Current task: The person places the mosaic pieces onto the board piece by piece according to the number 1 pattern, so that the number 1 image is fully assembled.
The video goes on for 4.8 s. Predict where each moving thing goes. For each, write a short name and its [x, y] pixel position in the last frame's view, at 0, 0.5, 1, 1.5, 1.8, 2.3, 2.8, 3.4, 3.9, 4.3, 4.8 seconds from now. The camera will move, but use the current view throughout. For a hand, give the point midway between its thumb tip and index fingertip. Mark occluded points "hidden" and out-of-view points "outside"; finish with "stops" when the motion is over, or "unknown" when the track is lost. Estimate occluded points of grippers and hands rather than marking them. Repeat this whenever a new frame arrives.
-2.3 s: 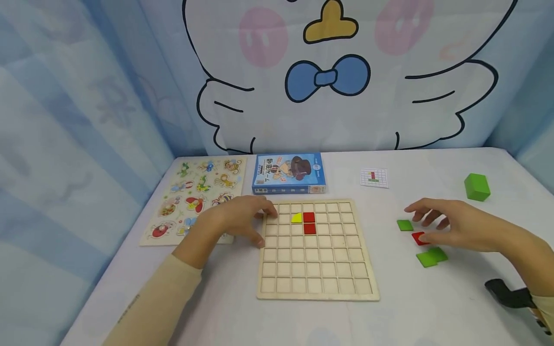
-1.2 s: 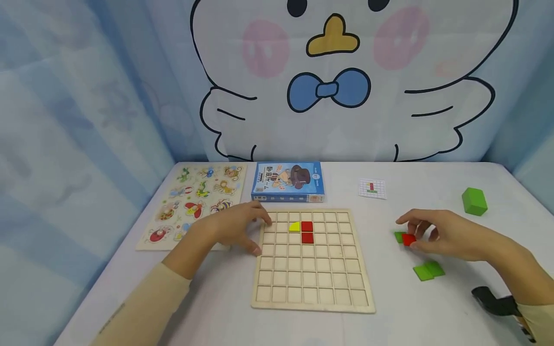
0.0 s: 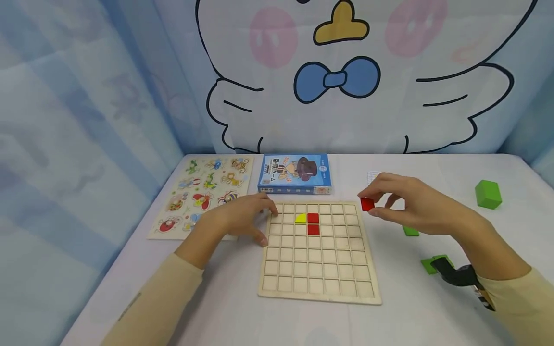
red square tile: [367, 204] [348, 207] [330, 215] [318, 226] [315, 232] [314, 240] stops
right hand: [365, 209] [348, 206] [329, 211] [315, 221] [311, 227] [312, 231] [314, 231] [335, 221] [358, 221] [375, 220] [390, 226]

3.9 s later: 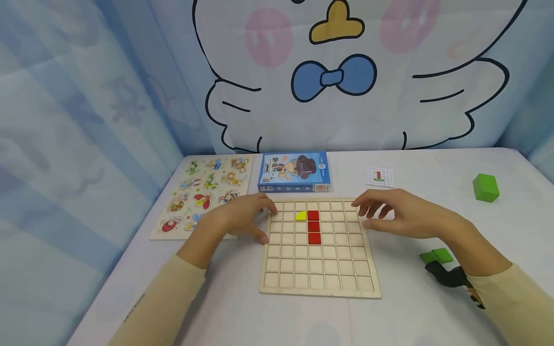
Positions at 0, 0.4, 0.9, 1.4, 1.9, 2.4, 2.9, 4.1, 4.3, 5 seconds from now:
green square tile: [408, 225] [408, 225] [408, 225] [408, 225] [408, 225] [404, 223] [391, 210] [350, 203] [344, 206] [325, 218]
right hand: [357, 217] [374, 217] [388, 222] [402, 221] [406, 222] [401, 222] [392, 213] [351, 207] [343, 210] [324, 219]

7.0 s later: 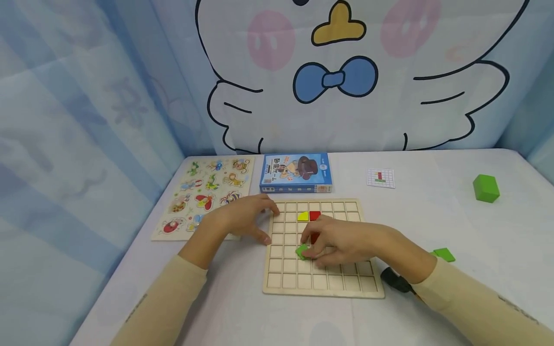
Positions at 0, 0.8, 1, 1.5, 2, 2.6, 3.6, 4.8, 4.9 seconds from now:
green square tile: [444, 255] [444, 255] [444, 255] [444, 255] [444, 255] [444, 255] [444, 255] [425, 240] [420, 235]
right hand: [310, 262] [312, 259] [314, 258] [330, 244] [356, 235] [392, 236] [423, 246] [421, 239] [417, 235]

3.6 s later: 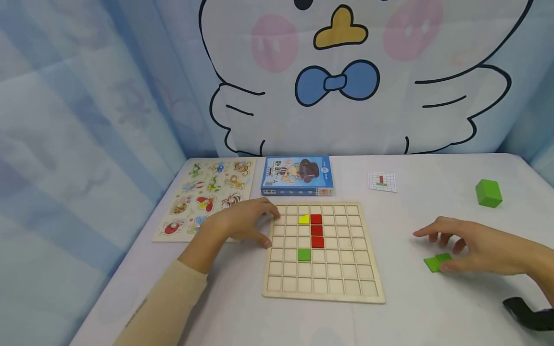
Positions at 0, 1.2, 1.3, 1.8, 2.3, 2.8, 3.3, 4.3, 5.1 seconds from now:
green square tile: [444, 259] [427, 243] [422, 238] [390, 228] [366, 226] [344, 231] [326, 241] [317, 254] [318, 254]
right hand: [425, 250] [423, 243] [419, 239] [390, 229] [365, 229] [344, 232] [325, 239] [319, 250] [327, 244]

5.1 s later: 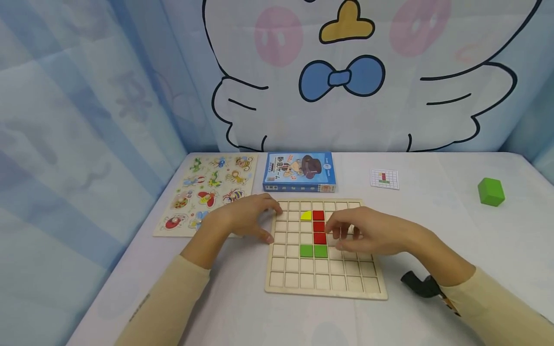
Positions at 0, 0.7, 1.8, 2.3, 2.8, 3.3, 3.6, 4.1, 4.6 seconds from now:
green square tile: [434, 261] [434, 261] [434, 261] [434, 261] [434, 261] [429, 258] [422, 243] [408, 231] [390, 231]
right hand: [331, 241] [354, 238] [400, 243] [414, 250] [424, 258] [423, 258] [417, 242] [406, 233] [387, 233]

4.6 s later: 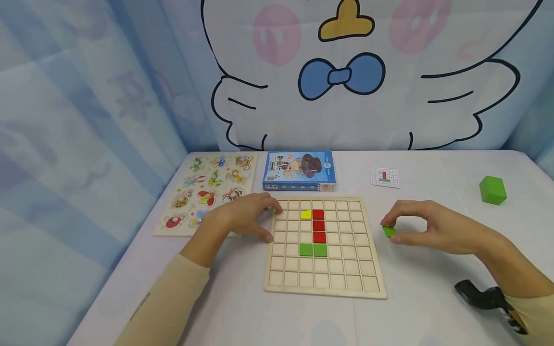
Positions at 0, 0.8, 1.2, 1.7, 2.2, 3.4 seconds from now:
green square tile: [390, 231] [371, 228] [359, 229] [348, 228] [339, 233] [337, 248]
right hand: [386, 233] [368, 229] [357, 230] [345, 230] [337, 234] [336, 245]

